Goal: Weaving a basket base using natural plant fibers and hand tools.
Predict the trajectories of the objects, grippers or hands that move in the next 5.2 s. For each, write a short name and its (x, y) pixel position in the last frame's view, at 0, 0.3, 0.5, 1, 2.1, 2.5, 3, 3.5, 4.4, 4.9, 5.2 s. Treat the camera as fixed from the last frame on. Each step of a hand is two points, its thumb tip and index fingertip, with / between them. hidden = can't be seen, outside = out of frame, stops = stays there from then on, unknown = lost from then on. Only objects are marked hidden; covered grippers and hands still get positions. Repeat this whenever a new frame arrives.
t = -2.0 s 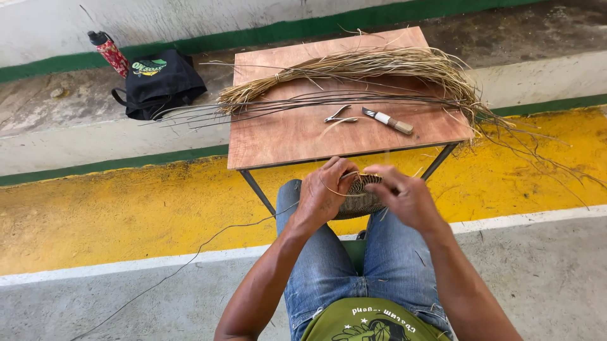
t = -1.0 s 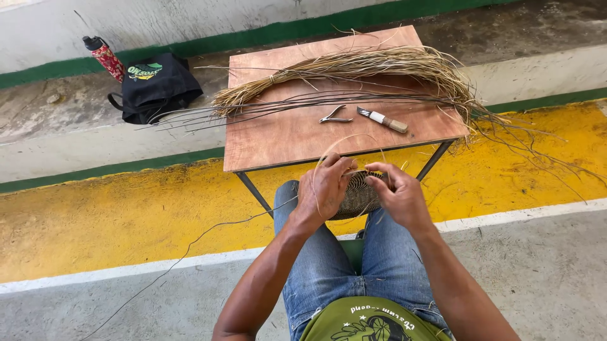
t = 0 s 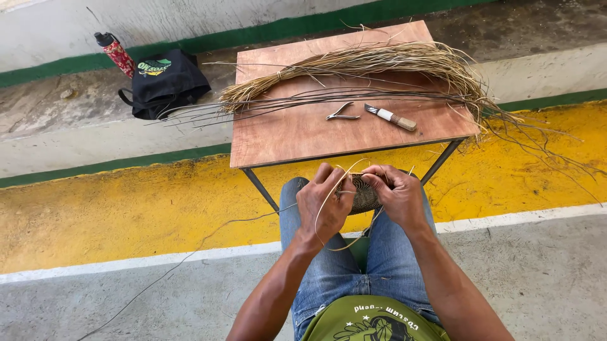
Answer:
round woven basket base: (360, 194) (351, 195) (348, 195) (345, 195) (362, 199) (358, 199) (359, 200) (359, 199) (365, 199) stops
awl with blue and wooden handle: hidden hidden hidden hidden (398, 176) (397, 179) (428, 207) (405, 177) (410, 219) stops
long pale fiber strand: (328, 194) (325, 193) (317, 181) (314, 197) (330, 232) (337, 226) (430, 191) (435, 183) (422, 261) (415, 256) (425, 252)
left hand: (350, 177)/(346, 177) (345, 172)/(337, 177) (341, 174)/(333, 181) (347, 159)/(345, 168) (361, 184)/(360, 168) (359, 165)/(355, 159) (365, 186)/(355, 166) (353, 187)/(356, 179) (356, 199)/(361, 188) (351, 203)/(356, 186) (352, 203)/(357, 187)
right hand: (364, 176)/(365, 171) (366, 180)/(364, 173) (367, 179)/(365, 173) (361, 184)/(359, 177) (375, 175)/(386, 172) (378, 184)/(390, 175) (420, 165)/(413, 163) (386, 170)/(385, 168) (377, 183)/(372, 185) stops

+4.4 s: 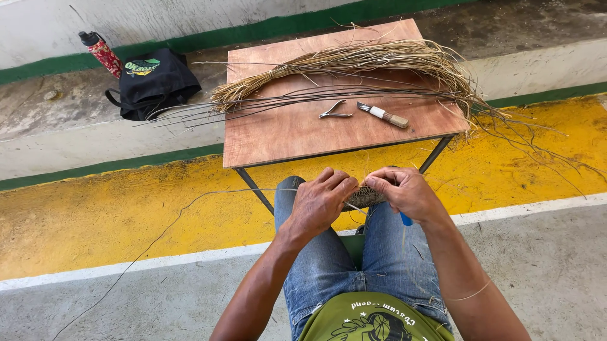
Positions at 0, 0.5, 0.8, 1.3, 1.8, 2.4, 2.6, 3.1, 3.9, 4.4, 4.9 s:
awl with blue and wooden handle: (405, 215) (399, 216) (402, 218) (403, 217) (407, 218) (373, 215) (367, 211) (365, 218) stops
long pale fiber strand: (417, 256) (410, 250) (420, 247) (418, 243) (398, 248) (397, 277) (374, 273) (470, 260) (465, 260) stops
left hand: (351, 196)/(356, 185) (346, 200)/(351, 183) (348, 200)/(352, 184) (354, 197)/(352, 187) (354, 197)/(351, 186) (346, 192)/(344, 181) (347, 195)/(345, 185) (352, 199)/(350, 191) stops
right hand: (371, 180)/(367, 182) (370, 179)/(366, 180) (369, 182)/(364, 185) (370, 183)/(365, 184) (389, 176)/(383, 179) (358, 220)/(364, 226) (349, 213)/(349, 212) (356, 221)/(354, 228) (367, 224)/(364, 231) stops

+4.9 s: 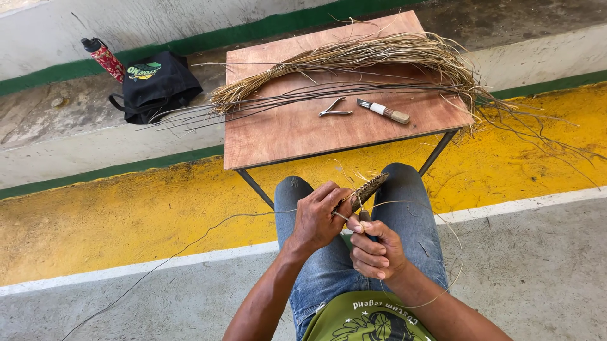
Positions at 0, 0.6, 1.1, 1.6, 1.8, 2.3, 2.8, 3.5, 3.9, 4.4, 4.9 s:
round woven basket base: (361, 194) (367, 197) (358, 197) (360, 201) (360, 201) (357, 199) (359, 196) (356, 194) (353, 196) (348, 194) (348, 193)
awl with blue and wooden handle: (366, 220) (373, 224) (400, 203) (387, 190) (387, 191) (384, 188) (390, 180) (396, 182) (383, 199) (418, 181) (376, 178)
long pale fiber strand: (462, 256) (470, 261) (406, 266) (436, 198) (445, 201) (433, 189) (448, 189) (432, 170) (419, 167) (393, 214) (390, 219)
left hand: (351, 200)/(349, 193) (361, 211)/(359, 200) (352, 201)/(349, 192) (355, 214)/(355, 201) (354, 215)/(354, 201) (353, 211)/(353, 197) (354, 204)/(352, 191) (349, 199)/(347, 183) (350, 201)/(344, 197) (340, 187)/(336, 184) (344, 185)/(343, 177)
right hand: (366, 223)/(364, 231) (373, 227)/(371, 235) (375, 204)/(371, 206) (367, 197)/(368, 195) (367, 198)/(369, 197) (366, 195)/(364, 193) (368, 188)/(366, 187) (369, 183)/(369, 177) (359, 196)/(362, 188) (399, 182)/(402, 177) (359, 179)/(362, 171)

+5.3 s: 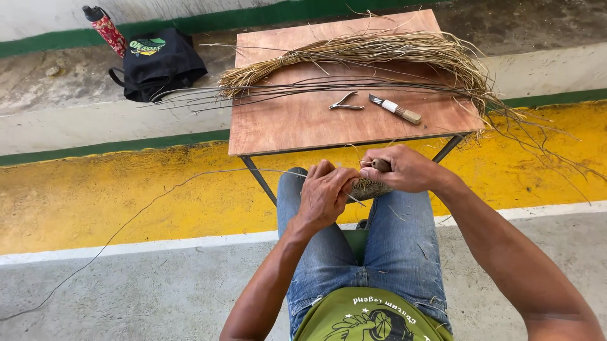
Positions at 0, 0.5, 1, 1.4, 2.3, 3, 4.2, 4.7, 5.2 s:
awl with blue and wooden handle: (379, 165) (384, 150) (372, 226) (376, 223) (378, 223) (399, 202) hidden hidden hidden
long pale fiber strand: (394, 210) (396, 210) (384, 152) (387, 151) (388, 152) (381, 154) hidden hidden (379, 259)
right hand: (363, 174)/(367, 170) (365, 156)/(372, 150) (364, 208)/(363, 201) (374, 198)/(360, 200) (384, 198)/(361, 203) (378, 198)/(383, 191) unknown

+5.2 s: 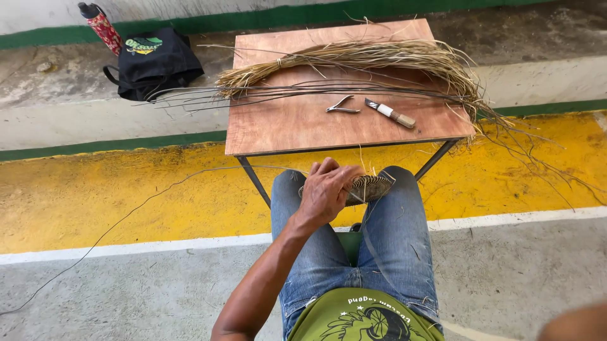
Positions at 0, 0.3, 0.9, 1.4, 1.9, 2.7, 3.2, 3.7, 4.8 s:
awl with blue and wooden handle: hidden (419, 179) (400, 178) (402, 177) (402, 182) (408, 177) (587, 112) (400, 223) (390, 219)
long pale fiber strand: (379, 260) (454, 182) (396, 269) (396, 275) (405, 286) (390, 219) (389, 222) (442, 204) (409, 178)
left hand: (347, 186)/(361, 171) (352, 188)/(364, 175) (351, 193)/(364, 182) (352, 196)/(365, 184) (354, 194)/(364, 183) (347, 195)/(360, 182) stops
right hand: outside/(606, 161) (396, 170)/(388, 168) (376, 175)/(376, 173) (376, 175)/(377, 172) (377, 179)/(377, 177) (391, 181)/(387, 162) (541, 120)/(541, 119) (374, 209)/(373, 192) (369, 204)/(370, 197)

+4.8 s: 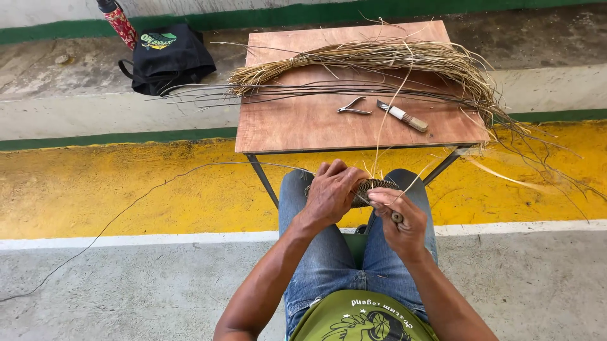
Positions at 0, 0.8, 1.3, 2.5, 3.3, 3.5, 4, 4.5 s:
awl with blue and wooden handle: (396, 217) (478, 226) (549, 235) (412, 188) (407, 225) (402, 219) (403, 202) (404, 182)
long pale fiber strand: (417, 176) (476, 243) (418, 232) (458, 176) (379, 192) (420, 166) (477, 259) (387, 221)
left hand: (358, 191)/(365, 176) (356, 190)/(364, 176) (359, 184)/(364, 177) (358, 184)/(369, 172) (358, 179)/(362, 169) (360, 180)/(364, 171) (358, 180)/(363, 173) (363, 190)/(364, 177)
right hand: (375, 202)/(376, 194) (588, 337)/(584, 318) (572, 216)/(549, 216) (390, 178)/(394, 176) (383, 210)/(392, 200) (383, 204)/(388, 188) (427, 244)/(424, 234) (375, 182)/(367, 172)

